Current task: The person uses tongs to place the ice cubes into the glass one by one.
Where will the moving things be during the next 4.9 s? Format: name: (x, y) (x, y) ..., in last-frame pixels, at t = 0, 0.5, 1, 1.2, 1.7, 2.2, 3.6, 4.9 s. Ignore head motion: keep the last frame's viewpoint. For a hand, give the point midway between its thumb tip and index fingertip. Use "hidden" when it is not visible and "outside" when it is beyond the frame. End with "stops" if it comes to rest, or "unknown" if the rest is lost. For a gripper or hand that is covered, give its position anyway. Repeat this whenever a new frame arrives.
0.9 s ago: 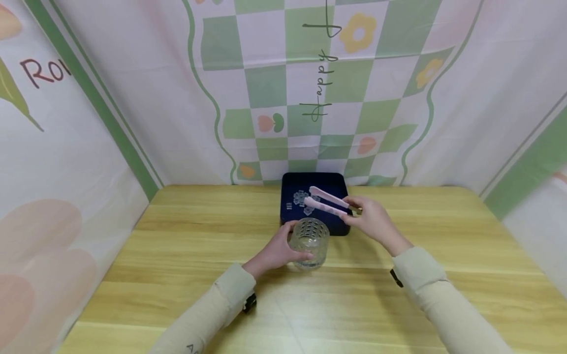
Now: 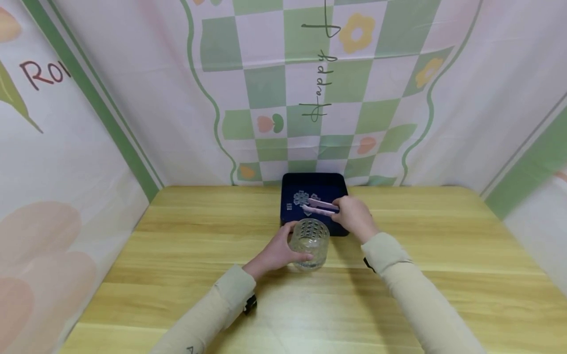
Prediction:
pink tongs: (324, 208) (321, 211) (323, 211) (324, 211) (326, 210) (330, 208) (335, 204) (333, 228)
clear ice cube: (307, 212) (307, 210) (308, 209) (309, 209) (310, 208) (314, 205) (310, 198) (309, 231)
right hand: (344, 211) (341, 215) (343, 213) (344, 213) (349, 216) (351, 213) (359, 206) (355, 228)

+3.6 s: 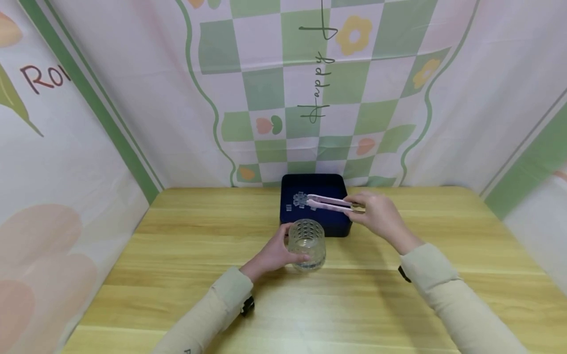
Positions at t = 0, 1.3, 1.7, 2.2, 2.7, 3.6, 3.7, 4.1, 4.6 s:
pink tongs: (334, 205) (332, 229) (331, 220) (339, 203) (337, 204) (328, 207) stops
clear ice cube: (309, 200) (308, 232) hidden hidden hidden hidden hidden hidden hidden
right hand: (358, 207) (354, 229) (354, 221) (362, 207) (360, 208) (351, 211) stops

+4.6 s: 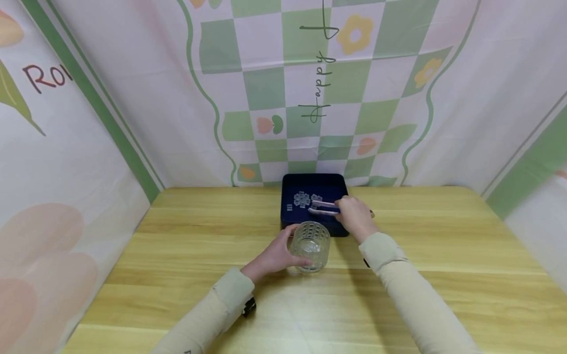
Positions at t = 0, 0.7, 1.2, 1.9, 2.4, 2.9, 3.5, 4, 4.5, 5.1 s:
pink tongs: (327, 208) (327, 209) (328, 209) (329, 209) (332, 206) (333, 198) (338, 210) (338, 225) (336, 230) (336, 230)
clear ice cube: (314, 207) (313, 208) (314, 207) (314, 208) (314, 204) (310, 193) (311, 205) (308, 224) (307, 229) (308, 229)
right hand: (349, 212) (350, 214) (352, 215) (351, 215) (353, 210) (357, 202) (365, 213) (362, 226) (360, 230) (359, 231)

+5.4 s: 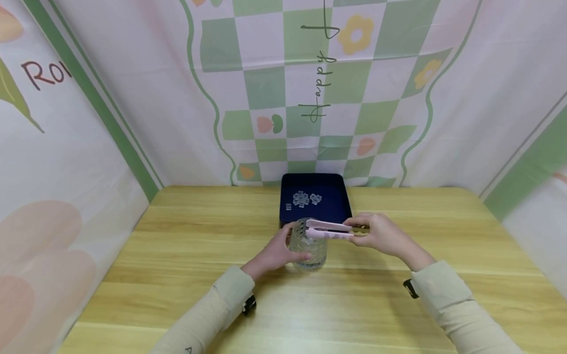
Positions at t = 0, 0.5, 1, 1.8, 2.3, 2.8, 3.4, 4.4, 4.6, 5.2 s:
pink tongs: (334, 230) (333, 229) (331, 228) (334, 200) (331, 203) (326, 203) stops
right hand: (357, 232) (356, 233) (352, 230) (357, 205) (354, 207) (348, 208) (346, 206) (346, 209) stops

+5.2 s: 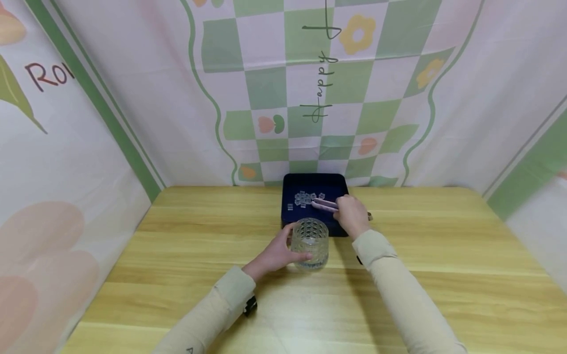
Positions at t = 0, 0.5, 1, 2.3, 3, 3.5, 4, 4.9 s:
pink tongs: (327, 206) (331, 202) (335, 205) (331, 229) (329, 224) (333, 199) (336, 198) (330, 197)
clear ice cube: (314, 203) (314, 198) (313, 199) (306, 228) hidden hidden hidden hidden
right hand: (349, 213) (353, 207) (358, 210) (355, 231) (352, 225) (356, 202) (359, 204) (354, 205)

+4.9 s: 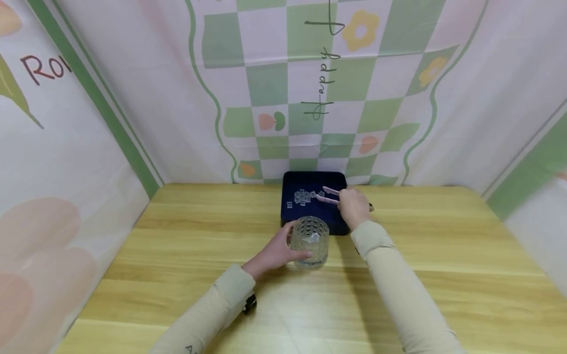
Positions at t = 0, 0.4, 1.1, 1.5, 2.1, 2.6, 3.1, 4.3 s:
pink tongs: (330, 196) (330, 198) (334, 198) (340, 195) (342, 212) (338, 229) (335, 231) (325, 197)
clear ice cube: (322, 194) (320, 195) (321, 195) (323, 189) (318, 207) (312, 227) (310, 229) hidden
right hand: (354, 204) (354, 204) (356, 207) (363, 201) (368, 217) (363, 231) (359, 233) (347, 201)

